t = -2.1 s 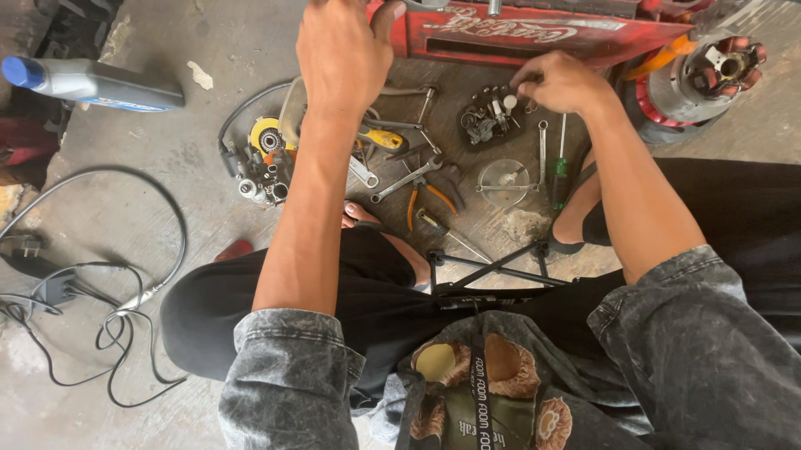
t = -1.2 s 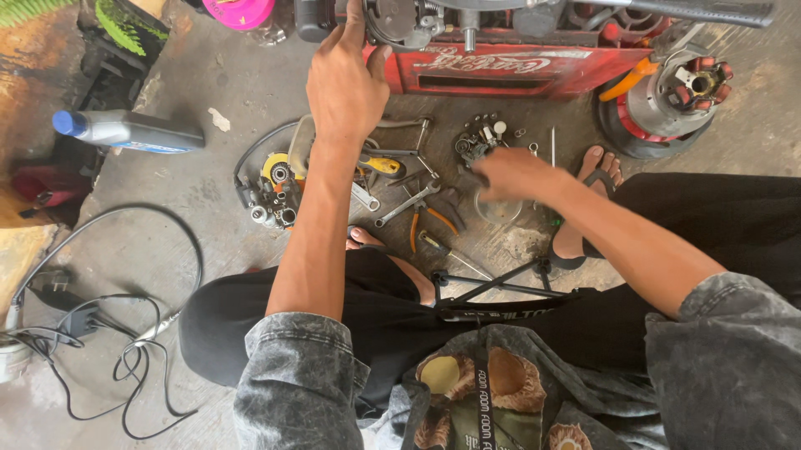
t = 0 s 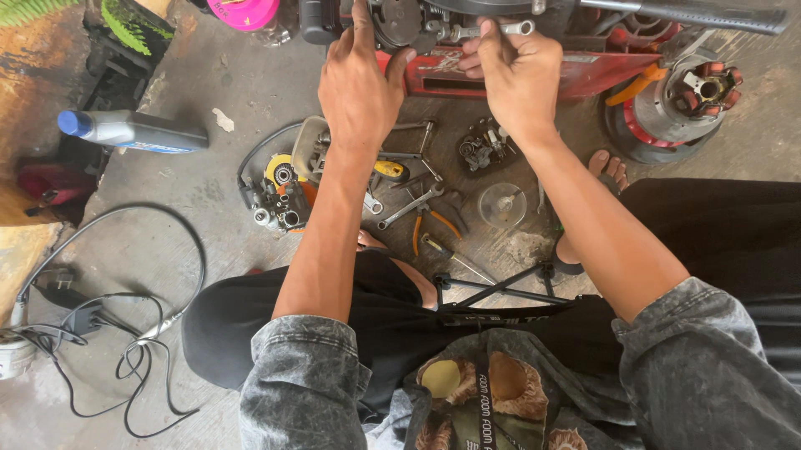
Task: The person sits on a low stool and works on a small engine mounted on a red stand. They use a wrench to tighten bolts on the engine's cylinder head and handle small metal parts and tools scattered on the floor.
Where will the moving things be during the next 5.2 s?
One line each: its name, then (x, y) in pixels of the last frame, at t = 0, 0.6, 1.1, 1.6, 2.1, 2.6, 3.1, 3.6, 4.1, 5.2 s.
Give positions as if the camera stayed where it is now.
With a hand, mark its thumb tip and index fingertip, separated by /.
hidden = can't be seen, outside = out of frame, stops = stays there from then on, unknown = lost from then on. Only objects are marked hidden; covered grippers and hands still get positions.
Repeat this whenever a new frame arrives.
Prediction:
small silver combination wrench: (493, 30) (489, 34) (487, 52) (472, 72) (438, 62) (443, 74) (449, 62) (476, 85) (486, 54) (476, 68)
right hand: (485, 26)/(472, 37) (486, 30)/(468, 37) (480, 51)/(469, 41) (468, 79)/(460, 76) (433, 71)/(429, 92) (437, 88)/(451, 115) (447, 69)/(451, 100) (475, 90)/(464, 103) (484, 59)/(480, 72) (474, 84)/(480, 105)

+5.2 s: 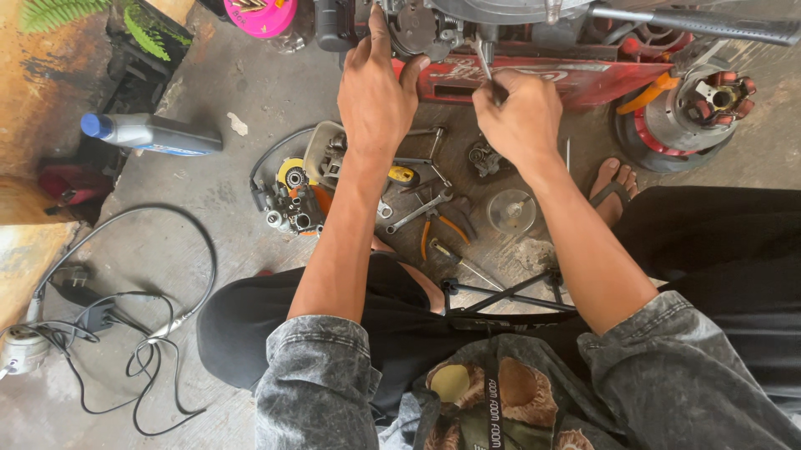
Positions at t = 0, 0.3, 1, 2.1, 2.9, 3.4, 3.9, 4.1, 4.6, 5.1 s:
small silver combination wrench: (488, 74) (496, 69) (459, 70) (480, 75) (478, 74) stops
right hand: (487, 90)/(492, 110) (496, 78)/(508, 105) (448, 81)/(454, 104) (473, 49)/(469, 38) (470, 50)/(468, 42) (472, 50)/(468, 40) (472, 53)/(467, 37) (472, 50)/(470, 43) (470, 49)/(466, 40) (470, 54)/(469, 36)

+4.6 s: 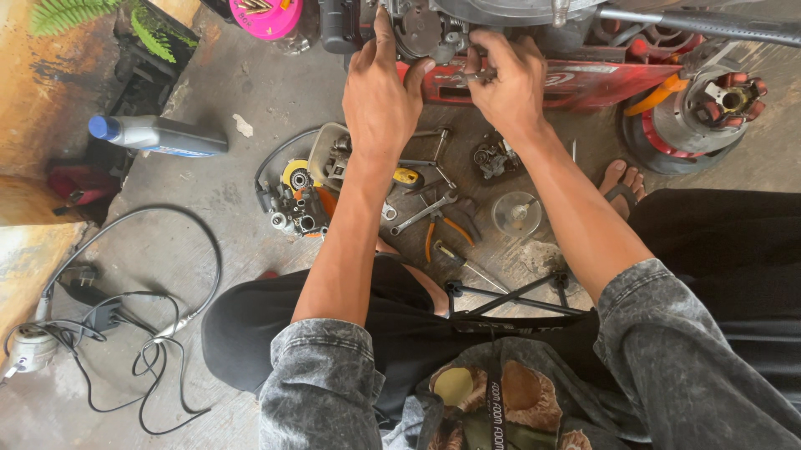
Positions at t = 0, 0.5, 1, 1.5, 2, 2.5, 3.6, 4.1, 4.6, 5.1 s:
small silver combination wrench: (478, 75) (478, 77) (477, 69) (477, 74) (478, 75) (478, 75) hidden (515, 75) (487, 69) (473, 67)
left hand: (429, 61)/(376, 10) (428, 61)/(376, 9) (429, 62)/(376, 10) (428, 62)/(376, 10) (429, 61)/(376, 10) (428, 61)/(376, 8) (430, 61)/(377, 10) (445, 82)/(442, 71) (482, 51)/(471, 47) (481, 44)/(471, 53)
right hand: (476, 49)/(471, 40) (476, 54)/(474, 36) (474, 51)/(479, 43) (476, 50)/(475, 43) (477, 52)/(474, 41) (477, 53)/(475, 41) (475, 61)/(476, 42) (525, 91)/(512, 83) (492, 85)/(493, 66) (480, 86)/(479, 71)

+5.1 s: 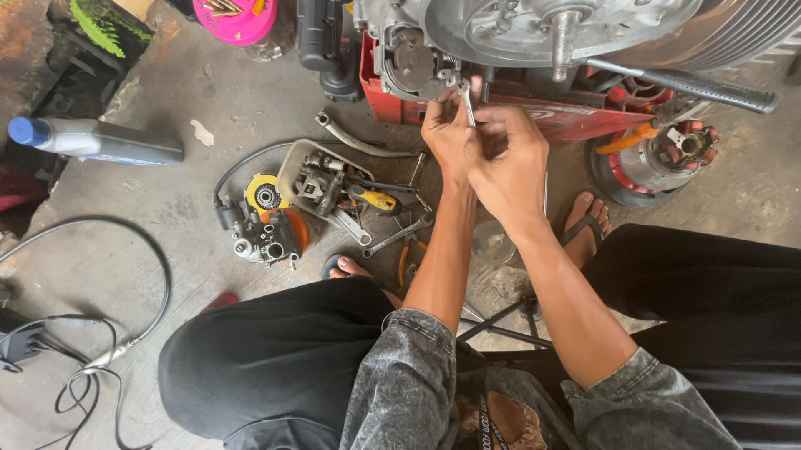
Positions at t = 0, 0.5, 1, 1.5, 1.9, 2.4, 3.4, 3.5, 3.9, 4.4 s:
small silver combination wrench: (471, 114) (472, 105) (480, 103) (480, 109) (499, 93) (509, 105) (512, 70) (515, 92) (484, 118) (503, 73)
right hand: (476, 133)/(477, 118) (479, 121)/(476, 111) (483, 107)/(489, 108) (483, 110)/(480, 105) (494, 87)/(500, 85) (507, 101)/(511, 96) (523, 67)/(515, 74) (514, 96)/(519, 89) (483, 126)/(485, 116) (502, 71)/(497, 72)

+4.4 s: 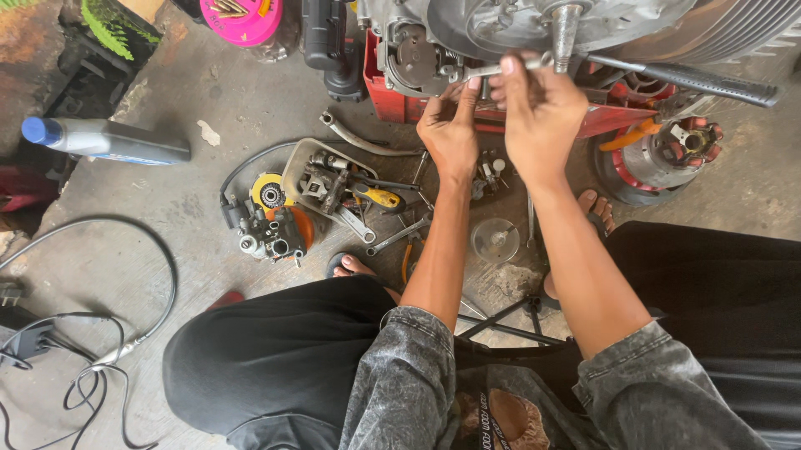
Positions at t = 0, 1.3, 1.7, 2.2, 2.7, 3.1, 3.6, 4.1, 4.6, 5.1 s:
small silver combination wrench: (507, 67) (486, 81) (490, 85) (488, 88) stops
left hand: (474, 83)/(468, 82) (468, 120)/(455, 87) (469, 125)/(464, 89) (468, 129)/(464, 82) (468, 126)/(462, 80) (466, 128)/(463, 85) (469, 89)/(471, 79) stops
right hand: (506, 65)/(501, 66) (481, 77)/(476, 67) (481, 77)/(476, 65) (478, 81)/(474, 66) (479, 81)/(475, 67) (479, 81)/(476, 65) (473, 80)/(473, 70) stops

